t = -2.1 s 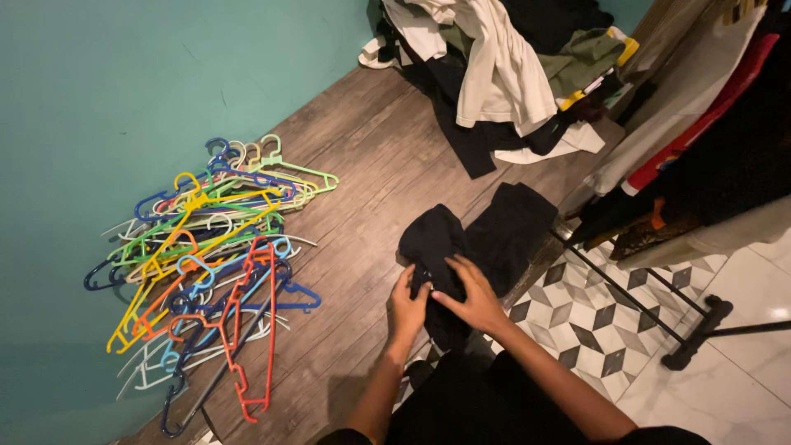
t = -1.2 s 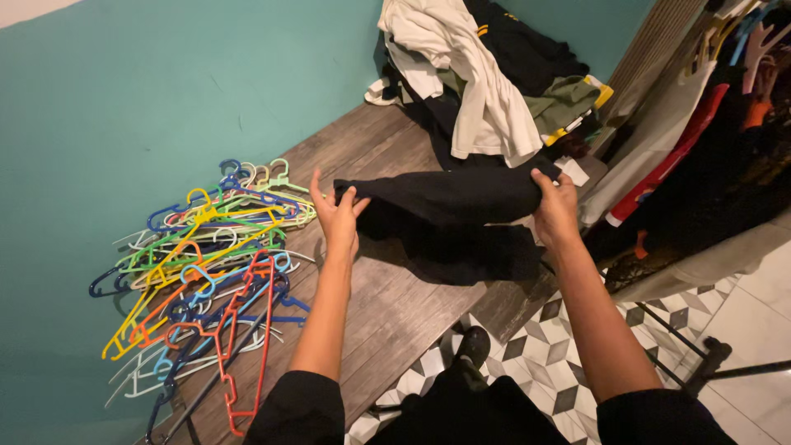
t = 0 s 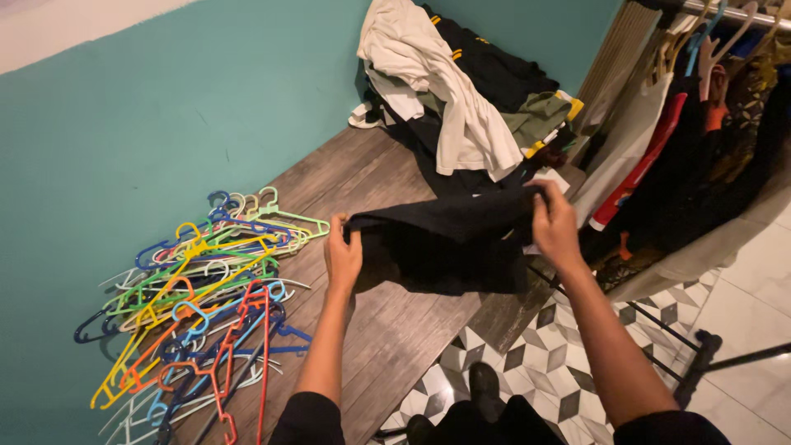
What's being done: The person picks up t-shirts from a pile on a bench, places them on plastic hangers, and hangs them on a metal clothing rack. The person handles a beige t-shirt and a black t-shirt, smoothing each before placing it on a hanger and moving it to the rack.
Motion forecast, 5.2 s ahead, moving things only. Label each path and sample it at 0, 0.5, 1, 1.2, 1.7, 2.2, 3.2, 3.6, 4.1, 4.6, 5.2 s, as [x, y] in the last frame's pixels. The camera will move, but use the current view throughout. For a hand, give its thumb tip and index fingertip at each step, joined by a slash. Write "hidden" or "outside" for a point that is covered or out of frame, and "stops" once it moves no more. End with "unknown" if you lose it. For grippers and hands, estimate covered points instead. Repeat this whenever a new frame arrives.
black t-shirt with red logo: [447, 240] [436, 293] [434, 366] [440, 406] [399, 383] [351, 376] [373, 377] [354, 372] [344, 371] [360, 339] [390, 283]
left hand: [355, 224]/[349, 223] [375, 320]/[369, 309] [369, 402]/[360, 389] [341, 378]/[331, 368] [268, 278]/[253, 272] [284, 326]/[276, 324] [269, 351]/[259, 345] [257, 346]/[256, 343] [257, 331]/[255, 331] [274, 297]/[268, 298] [302, 224]/[293, 230]
right hand: [534, 196]/[529, 185] [513, 326]/[506, 298] [519, 403]/[512, 390] [524, 379]/[516, 370] [495, 263]/[501, 242] [461, 335]/[465, 323] [477, 309]/[474, 301] [498, 302]/[498, 293] [497, 314]/[501, 307] [515, 294]/[517, 287] [480, 201]/[483, 193]

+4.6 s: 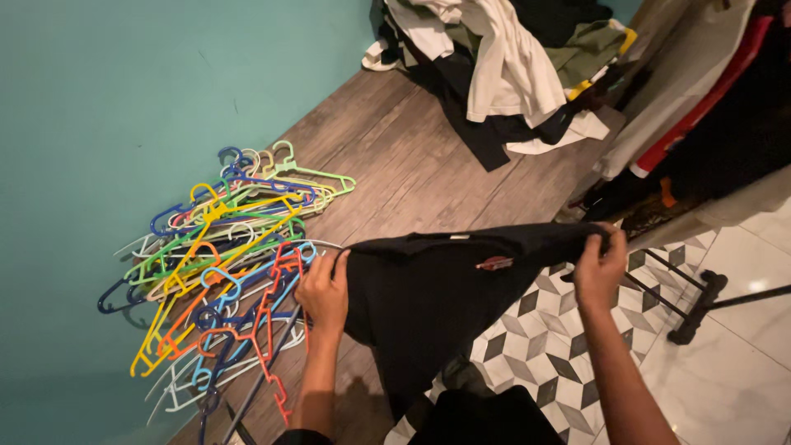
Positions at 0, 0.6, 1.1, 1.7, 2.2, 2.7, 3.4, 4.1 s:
black t-shirt with red logo: [439, 292] [448, 233] [443, 208] [439, 201] [439, 206] [447, 207] [443, 219] [443, 214]
left hand: [345, 255]/[338, 256] [349, 175]/[340, 183] [402, 206]/[384, 189] [400, 193]/[377, 175] [401, 200]/[373, 181] [386, 206]/[371, 187] [337, 222]/[333, 221] [371, 224]/[357, 211]
right hand: [596, 236]/[598, 229] [535, 139]/[537, 130] [465, 180]/[469, 159] [454, 172]/[458, 147] [424, 179]/[424, 151] [402, 214]/[399, 189] [399, 219]/[394, 193] [387, 174]/[383, 159]

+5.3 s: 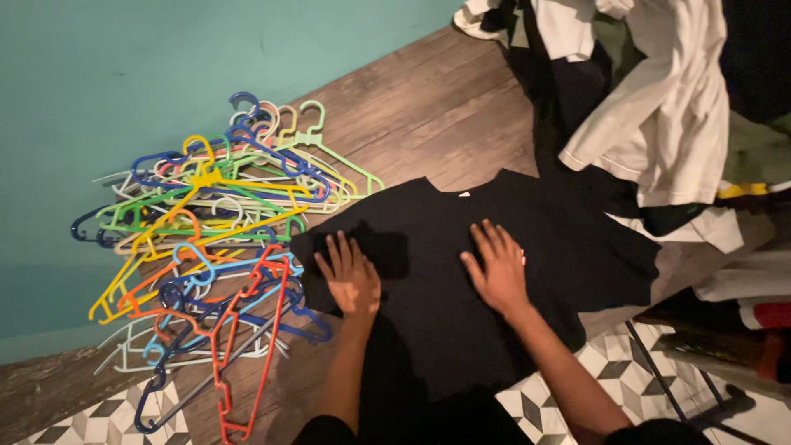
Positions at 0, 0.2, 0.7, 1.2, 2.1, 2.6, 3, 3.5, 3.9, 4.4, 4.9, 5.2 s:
black t-shirt with red logo: [463, 282] [462, 278] [460, 259] [452, 273] [450, 317] [454, 313] [450, 312] [454, 310] [454, 311] [454, 315] [452, 307] [448, 306]
left hand: [367, 259]/[354, 240] [412, 228]/[401, 202] [421, 206]/[409, 178] [410, 338]/[391, 305] [348, 389]/[340, 387] [355, 393]/[341, 382] [350, 389]/[371, 380] [357, 388]/[378, 373] [354, 382]/[376, 372] [343, 383]/[342, 376] [343, 339]/[336, 338] [314, 338]/[311, 340]
right hand: [464, 256]/[476, 226] [490, 218]/[503, 189] [488, 199]/[504, 167] [497, 330]/[515, 300] [579, 344]/[590, 351] [575, 357]/[590, 353] [567, 347]/[569, 343] [570, 345]/[575, 342] [578, 342]/[577, 340] [578, 349]/[587, 341] [482, 353]/[489, 315] [483, 350]/[492, 312]

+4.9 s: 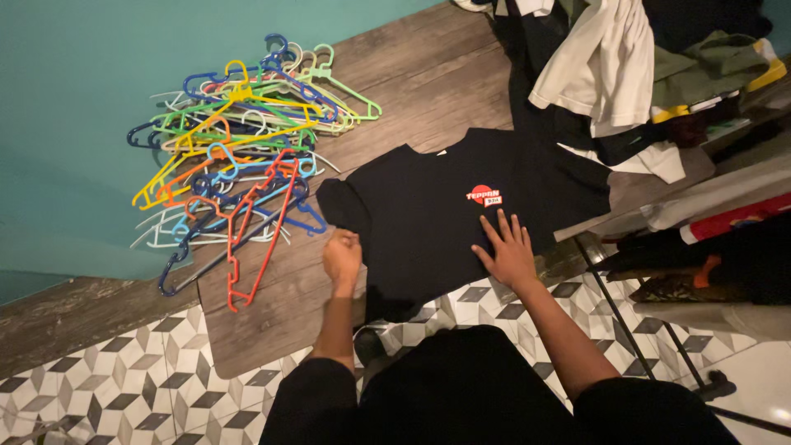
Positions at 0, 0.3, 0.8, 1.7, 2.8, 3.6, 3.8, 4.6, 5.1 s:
black t-shirt with red logo: [451, 220] [447, 216] [446, 204] [455, 199] [447, 215] stops
left hand: [355, 236]/[349, 236] [331, 233]/[328, 235] [386, 198]/[369, 178] [407, 185]/[377, 156] [409, 250]/[381, 218] [404, 261]/[371, 229] [400, 263]/[371, 231] [342, 288]/[339, 261] [279, 283]/[251, 257]
right hand: [474, 249]/[482, 216] [474, 245]/[485, 213] [484, 199]/[492, 169] [474, 164]/[486, 133] [457, 230]/[470, 196] [452, 238]/[463, 205] [450, 238]/[463, 206] [370, 260]/[373, 239] [334, 264]/[337, 247]

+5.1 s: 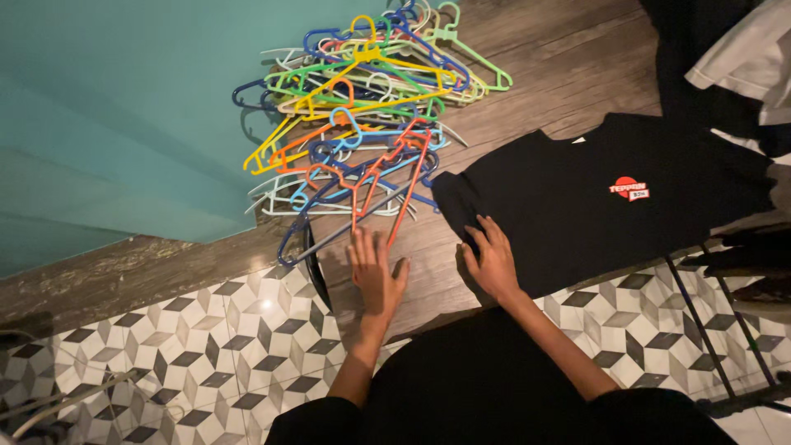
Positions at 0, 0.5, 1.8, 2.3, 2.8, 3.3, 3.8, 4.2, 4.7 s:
black t-shirt with red logo: [591, 204] [591, 204] [591, 204] [591, 204] [591, 204] [600, 219] [584, 229] [569, 242] [559, 245]
red-orange plastic hanger: [383, 192] [380, 189] [475, 232] [535, 262] [579, 211] [574, 202] [575, 209] [570, 219] [572, 203]
left hand: [408, 261]/[383, 232] [386, 260]/[348, 232] [422, 287]/[415, 251] [470, 299]/[478, 259] [535, 253]/[535, 209] [541, 241]/[530, 200] [536, 249]/[528, 208] [538, 258]/[523, 221] [536, 238]/[521, 202]
right hand: [465, 246]/[469, 228] [447, 246]/[451, 218] [556, 219]/[551, 210] [616, 276]/[608, 268] [661, 219]/[665, 216] [662, 207]/[665, 199] [662, 223]/[665, 214] [658, 232]/[663, 219] [661, 218]/[669, 205]

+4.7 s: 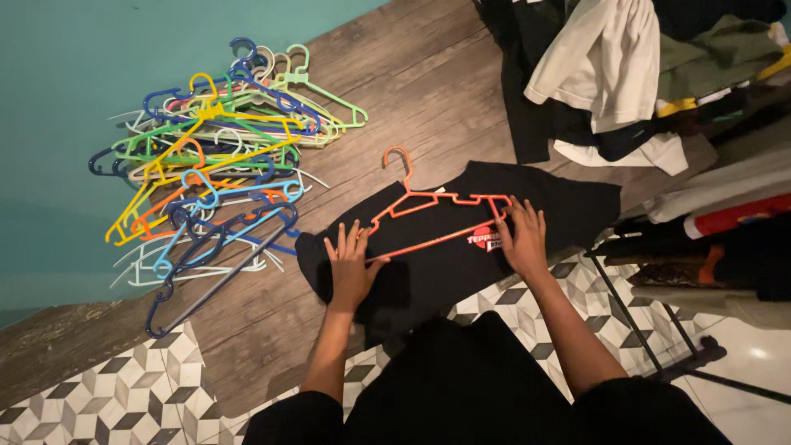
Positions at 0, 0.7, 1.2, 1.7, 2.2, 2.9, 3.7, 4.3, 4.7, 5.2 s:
red-orange plastic hanger: [426, 216] [424, 189] [397, 169] [398, 170] [406, 171] [425, 174] [442, 177] [442, 172] [451, 151] [462, 161]
left hand: [388, 259]/[368, 226] [386, 234]/[364, 203] [362, 216]/[339, 186] [362, 214]/[340, 183] [362, 214]/[344, 179] [387, 210]/[376, 175] [404, 210]/[392, 174] [407, 205]/[393, 168] [402, 194]/[396, 191] [408, 183]/[400, 179]
right hand: [499, 221]/[507, 206] [498, 198]/[504, 183] [483, 180]/[481, 168] [477, 174]/[475, 166] [484, 177]/[485, 171] [494, 167]/[494, 156] [488, 161]/[487, 164] [478, 166]/[479, 172] [491, 157]/[484, 157] [498, 165]/[495, 169]

